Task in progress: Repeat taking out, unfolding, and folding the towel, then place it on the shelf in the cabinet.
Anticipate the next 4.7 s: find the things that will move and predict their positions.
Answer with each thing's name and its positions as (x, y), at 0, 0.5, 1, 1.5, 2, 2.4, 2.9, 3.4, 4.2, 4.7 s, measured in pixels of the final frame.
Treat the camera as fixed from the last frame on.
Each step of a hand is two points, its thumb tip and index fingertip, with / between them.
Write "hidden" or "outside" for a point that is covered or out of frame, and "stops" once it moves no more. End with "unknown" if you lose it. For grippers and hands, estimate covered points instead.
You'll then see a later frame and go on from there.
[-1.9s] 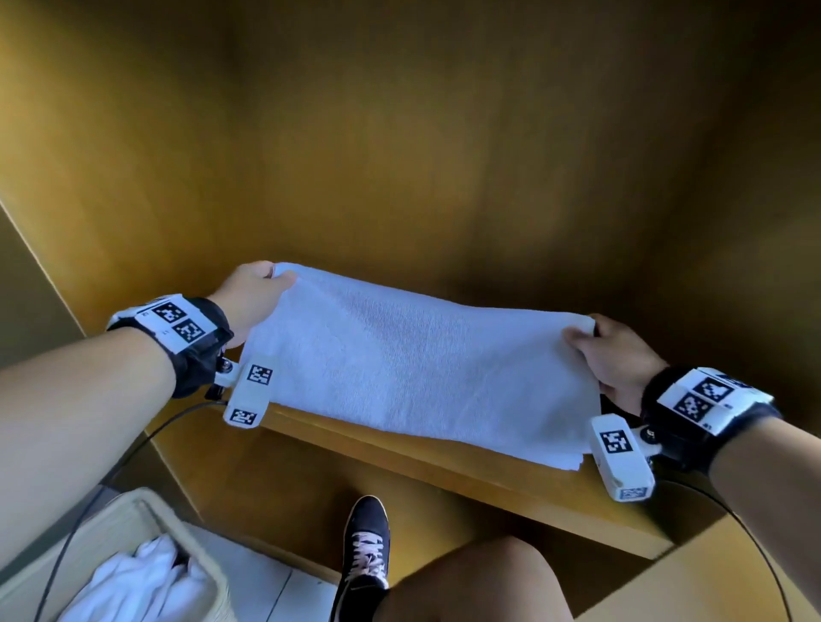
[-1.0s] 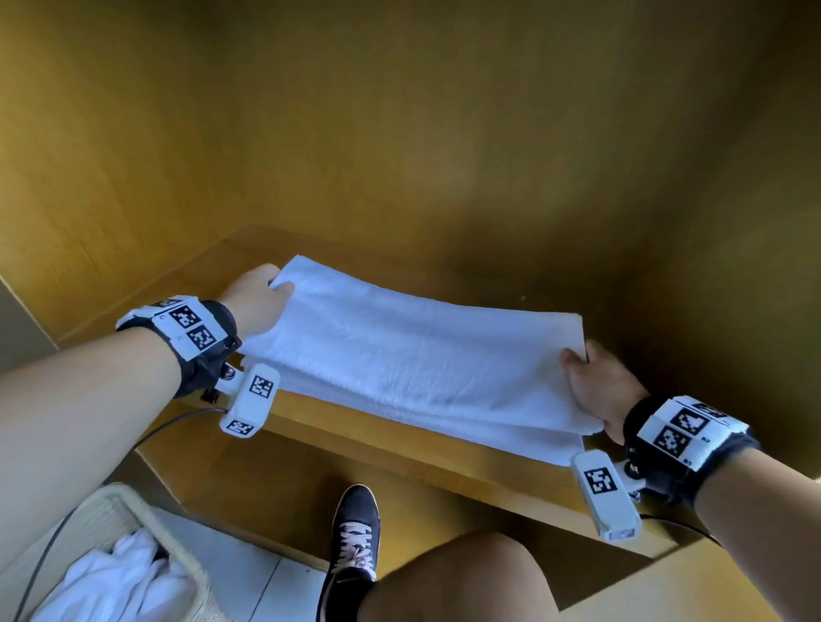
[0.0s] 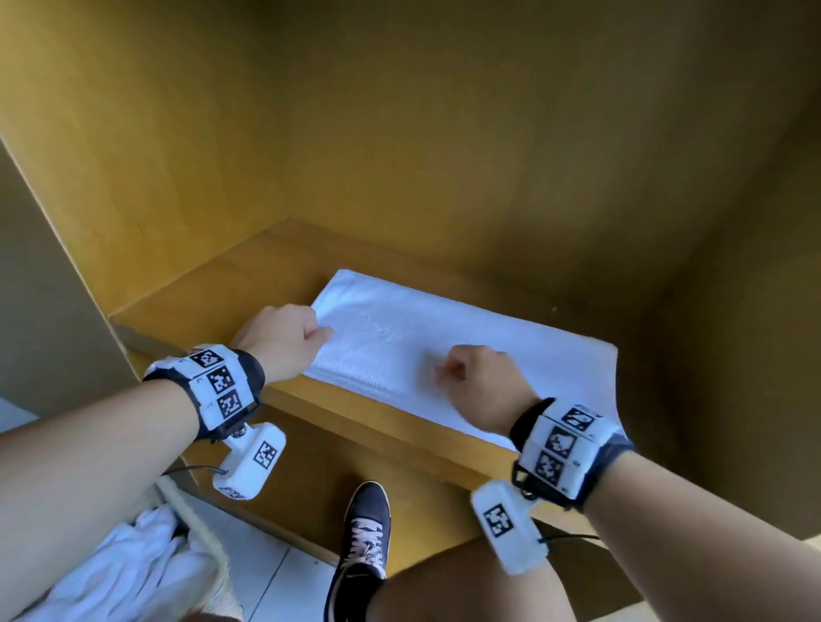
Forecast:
left hand: (325, 326)/(300, 346) (330, 324)/(307, 343) (332, 325)/(305, 341) (349, 281)/(345, 283) (357, 293)/(353, 288) (359, 295)/(349, 286) (356, 303)/(350, 285) (327, 336)/(311, 346) (97, 511)/(68, 549) outside
right hand: (441, 366)/(458, 388) (418, 382)/(431, 394) (530, 420)/(557, 447) (445, 310)/(465, 320) (438, 316)/(452, 325) (509, 331)/(530, 335) (553, 352)/(581, 349) (511, 363)/(540, 381) (211, 475)/(259, 486) (75, 570)/(119, 572)

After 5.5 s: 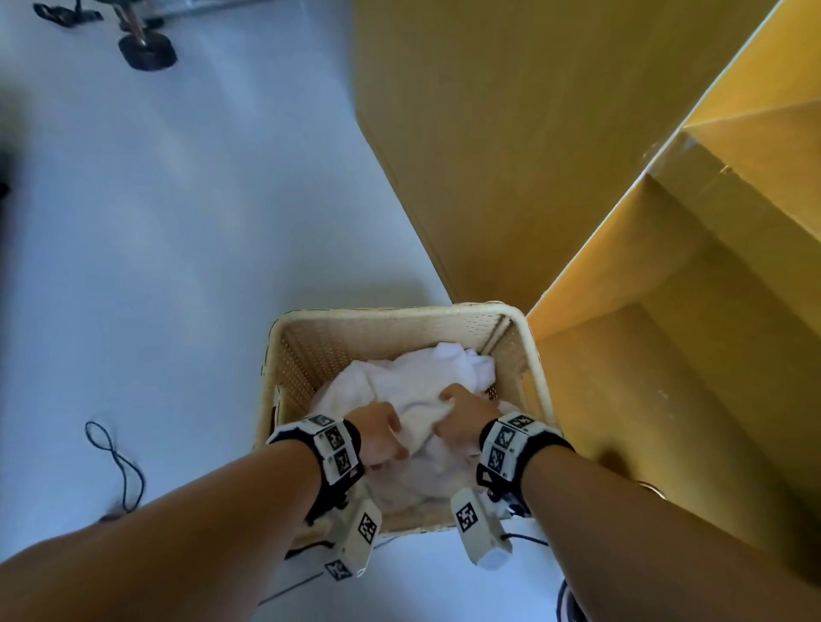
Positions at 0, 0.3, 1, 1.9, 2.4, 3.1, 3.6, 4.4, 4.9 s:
white towel with label: (413, 391) (409, 394) (463, 388) (513, 367) (502, 360) (498, 355) (530, 337) (496, 340) (480, 333)
left hand: (408, 452)/(398, 431) (396, 456)/(396, 440) (447, 404)/(459, 401) (522, 369)/(523, 353) (524, 304)/(540, 295) (519, 270)/(535, 272) (513, 363)/(519, 369) (454, 297)/(443, 323) (408, 249)/(415, 257)
right hand: (430, 427)/(442, 394) (444, 413)/(446, 403) (528, 398)/(517, 400) (621, 306)/(603, 310) (611, 301)/(603, 289) (536, 356)/(525, 337) (592, 312)/(572, 284) (639, 278)/(609, 277) (634, 296)/(602, 287)

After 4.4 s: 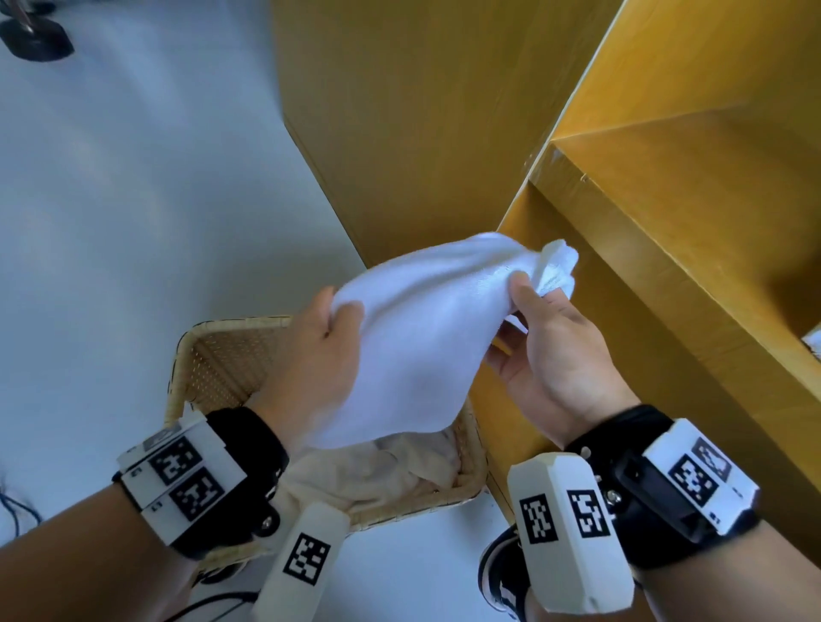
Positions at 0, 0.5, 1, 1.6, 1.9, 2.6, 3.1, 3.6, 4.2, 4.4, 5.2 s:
white towel with label: (417, 340) (400, 333) (402, 348) (421, 358) (430, 337) (374, 352) (423, 354) (405, 352) (398, 372) (400, 376) (389, 368)
left hand: (353, 300)/(345, 327) (301, 256)/(312, 264) (348, 309)/(349, 326) (389, 319)/(399, 341) (395, 363)/(409, 305) (281, 261)/(278, 296) (401, 376)/(373, 361) (371, 326)/(355, 327) (402, 329)/(376, 329) (409, 342)/(378, 338) (337, 270)/(327, 306)
right hand: (516, 276)/(495, 276) (515, 292)/(489, 285) (471, 312)/(481, 300) (448, 338)/(467, 344) (444, 328)/(464, 333) (477, 289)/(459, 278) (514, 262)/(503, 242) (531, 303)/(519, 284) (437, 362)/(431, 285) (437, 368)/(417, 316) (467, 330)/(479, 331)

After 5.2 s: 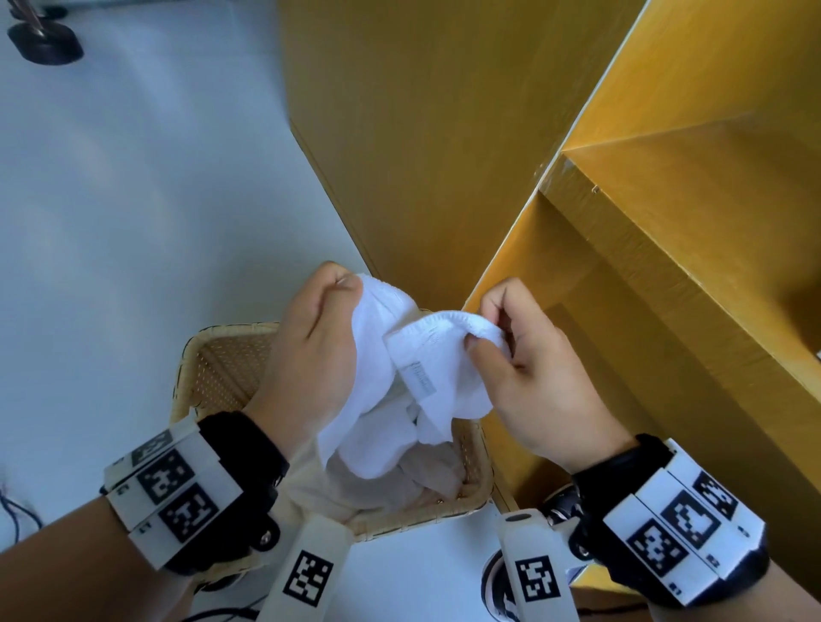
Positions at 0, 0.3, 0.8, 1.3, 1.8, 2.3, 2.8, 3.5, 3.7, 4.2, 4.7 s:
white towel with label: (400, 378) (390, 375) (425, 393) (433, 394) (410, 389) (367, 372) (359, 377) (360, 367) (361, 367) (383, 366) (422, 401)
left hand: (349, 279)/(339, 315) (343, 260)/(319, 313) (397, 284)/(408, 321) (406, 302)/(447, 309) (404, 285)/(374, 339) (315, 259)/(276, 308) (243, 267)/(257, 292) (220, 261)/(231, 305) (226, 259)/(238, 301) (292, 242)/(273, 299) (427, 303)/(407, 342)
right hand: (479, 341)/(491, 343) (459, 328)/(452, 335) (457, 314)/(450, 321) (457, 310)/(462, 318) (422, 321)/(468, 368) (425, 363)/(495, 404) (473, 386)/(540, 416) (528, 365)/(557, 389) (532, 363)/(566, 395) (545, 388)/(548, 405) (464, 383)/(458, 326)

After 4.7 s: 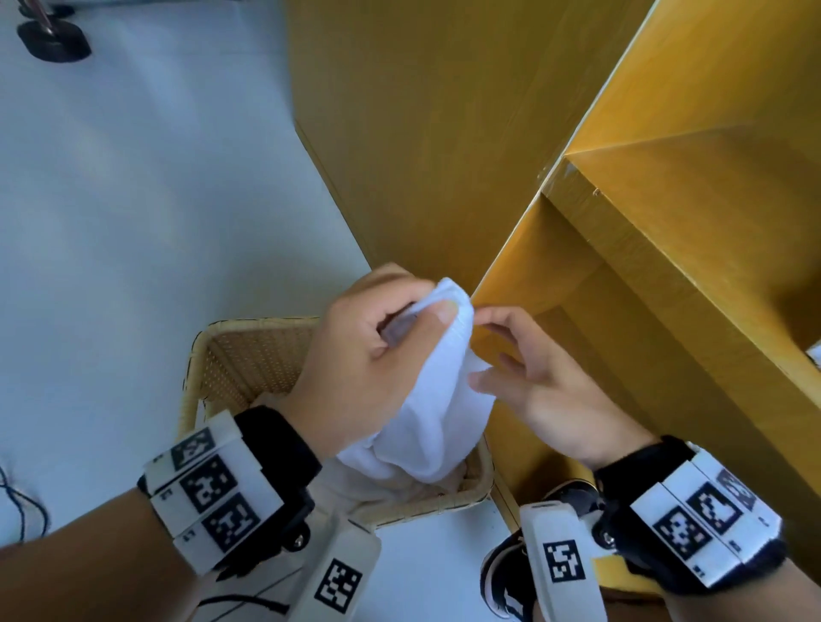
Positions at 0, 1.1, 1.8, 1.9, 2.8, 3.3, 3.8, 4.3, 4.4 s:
white towel with label: (430, 391) (476, 378) (481, 373) (484, 368) (559, 358) (570, 375) (613, 411) hidden hidden
left hand: (437, 297)/(416, 334) (437, 358)/(444, 330) (455, 354)/(414, 381) (456, 372)/(402, 395) (444, 404)/(437, 421) (409, 369)/(362, 401) (347, 316)/(214, 320) (307, 309)/(300, 305) (310, 282)/(333, 277)
right hand: (470, 375)/(464, 321) (531, 291)/(505, 290) (531, 282)/(507, 288) (535, 272)/(512, 277) (700, 231)/(674, 234) outside/(816, 219) outside unknown

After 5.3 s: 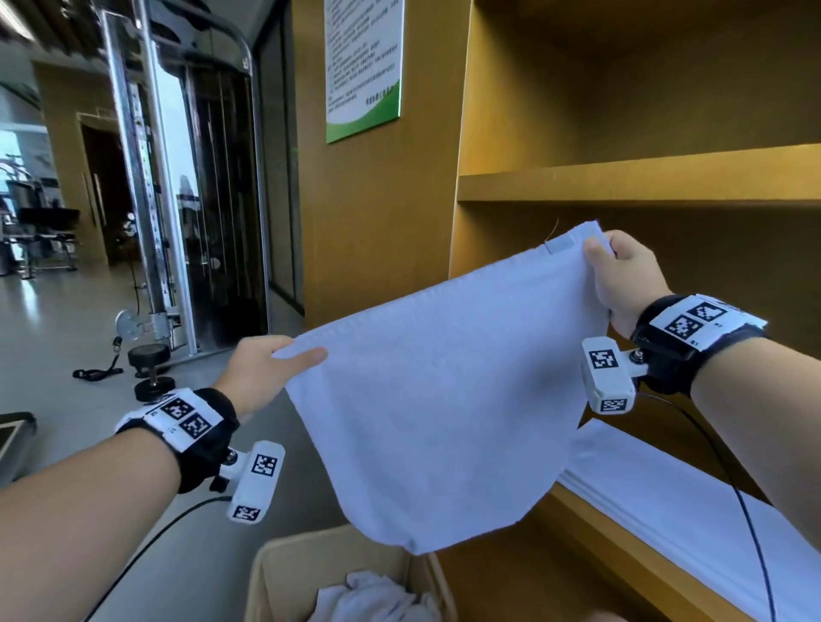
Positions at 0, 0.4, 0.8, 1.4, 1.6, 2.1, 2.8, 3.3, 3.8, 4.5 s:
white towel with label: (443, 398) (475, 406) (476, 426) (503, 425) (520, 385) (560, 371) (578, 394) (570, 423) (542, 484) (527, 484)
left hand: (327, 351)/(285, 378) (324, 296)/(331, 295) (421, 267)/(415, 271) (492, 269)/(488, 281) (460, 286)/(461, 311) (489, 408)/(478, 416) (438, 401)/(441, 396) (449, 409)/(444, 404) (527, 350)/(523, 336) (476, 326)/(459, 344)
right hand: (593, 240)/(586, 259) (642, 256)/(638, 269) (522, 292)/(536, 272) (497, 316)/(491, 319) (532, 279)/(525, 283) (581, 256)/(575, 260) (624, 286)/(625, 300) (595, 316)/(612, 337) (535, 375)/(551, 385) (591, 354)/(587, 353)

